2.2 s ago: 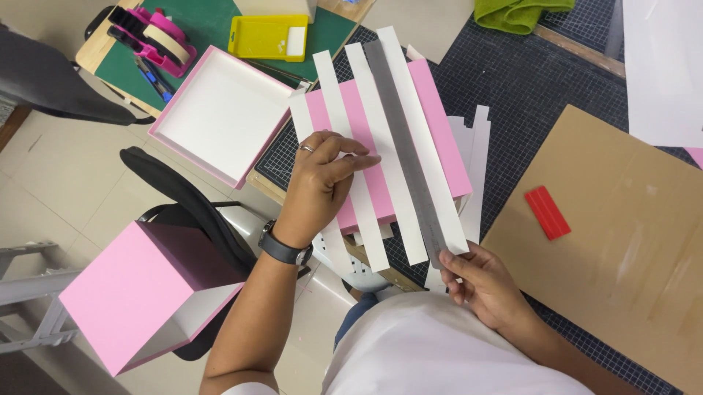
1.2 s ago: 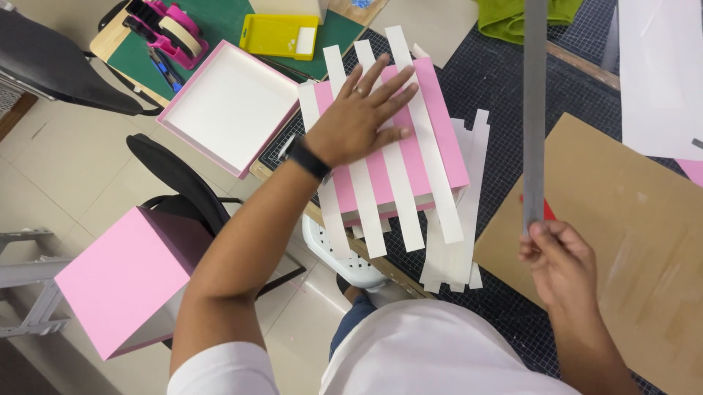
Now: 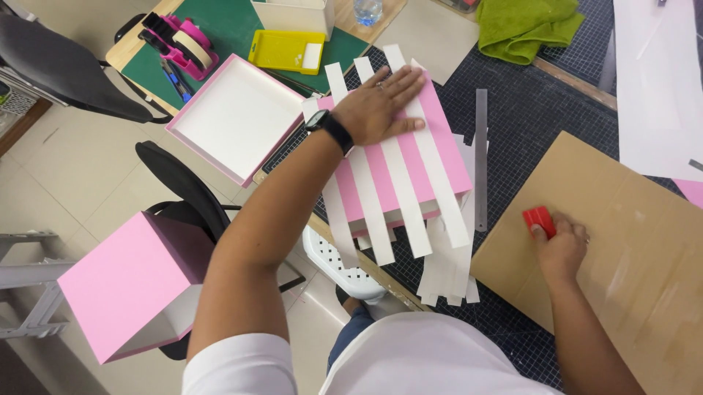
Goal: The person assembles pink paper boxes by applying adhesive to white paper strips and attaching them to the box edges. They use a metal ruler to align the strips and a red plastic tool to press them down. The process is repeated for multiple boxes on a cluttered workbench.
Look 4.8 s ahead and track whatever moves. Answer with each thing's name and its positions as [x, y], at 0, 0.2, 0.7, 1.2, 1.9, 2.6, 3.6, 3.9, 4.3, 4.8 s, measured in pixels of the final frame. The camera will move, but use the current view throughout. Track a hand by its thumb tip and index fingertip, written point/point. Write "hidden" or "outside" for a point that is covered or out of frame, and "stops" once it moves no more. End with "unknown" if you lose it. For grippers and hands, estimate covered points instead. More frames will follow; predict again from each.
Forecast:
red plastic squeegee: [539, 223] [543, 222] [490, 178] [458, 164] [410, 62] [433, 143] [445, 190] [447, 194] [446, 186] [460, 181]
left hand: [422, 123]/[426, 77] [423, 92]/[411, 51] [310, 155]/[293, 121] [405, 188]/[410, 140] [420, 195]/[409, 148] [419, 191]/[408, 147] [416, 189]/[406, 148] [414, 189]/[406, 148] [415, 189]/[407, 147] [421, 194]/[408, 149]
right hand: [536, 227]/[556, 211] [543, 228]/[552, 211] [490, 146]/[467, 164] [464, 174]/[457, 143] [425, 71]/[410, 41] [443, 156]/[425, 133] [451, 194]/[429, 184] [453, 195]/[429, 191] [451, 192]/[428, 186] [465, 191]/[445, 173]

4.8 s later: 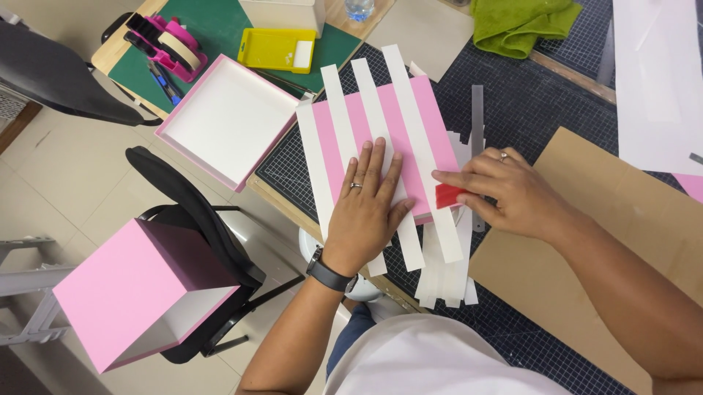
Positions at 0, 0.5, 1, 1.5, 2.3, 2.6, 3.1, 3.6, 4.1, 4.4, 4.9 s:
red plastic squeegee: [453, 194] [429, 87] [422, 82] [414, 70] [426, 143] [442, 196] [440, 202] [417, 100] [448, 129] [443, 117] [467, 173]
right hand: [459, 197]/[438, 178] [435, 92]/[422, 59] [427, 86]/[411, 54] [418, 82]/[414, 44] [431, 149]/[414, 128] [450, 200]/[429, 184] [449, 201]/[429, 189] [426, 102]/[405, 82] [449, 134]/[433, 110] [443, 124]/[439, 108] [466, 176]/[446, 156]

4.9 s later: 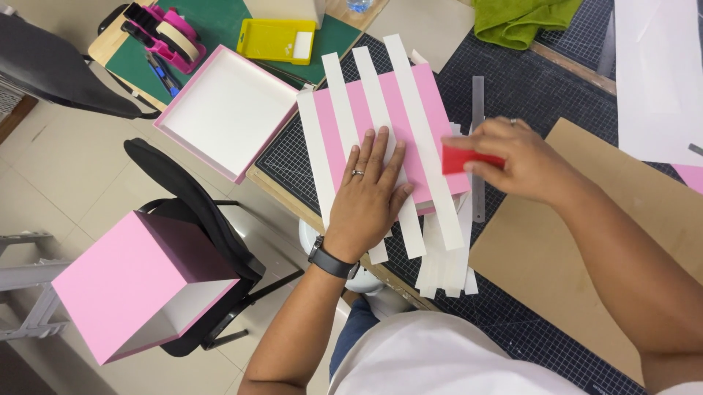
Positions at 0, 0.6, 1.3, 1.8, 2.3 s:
red plastic squeegee: [469, 160] [463, 173] [407, 57] [416, 77] [495, 178]
right hand: [468, 163]/[448, 143] [462, 176]/[441, 159] [414, 64]/[400, 31] [423, 80]/[407, 49] [487, 186]/[481, 156]

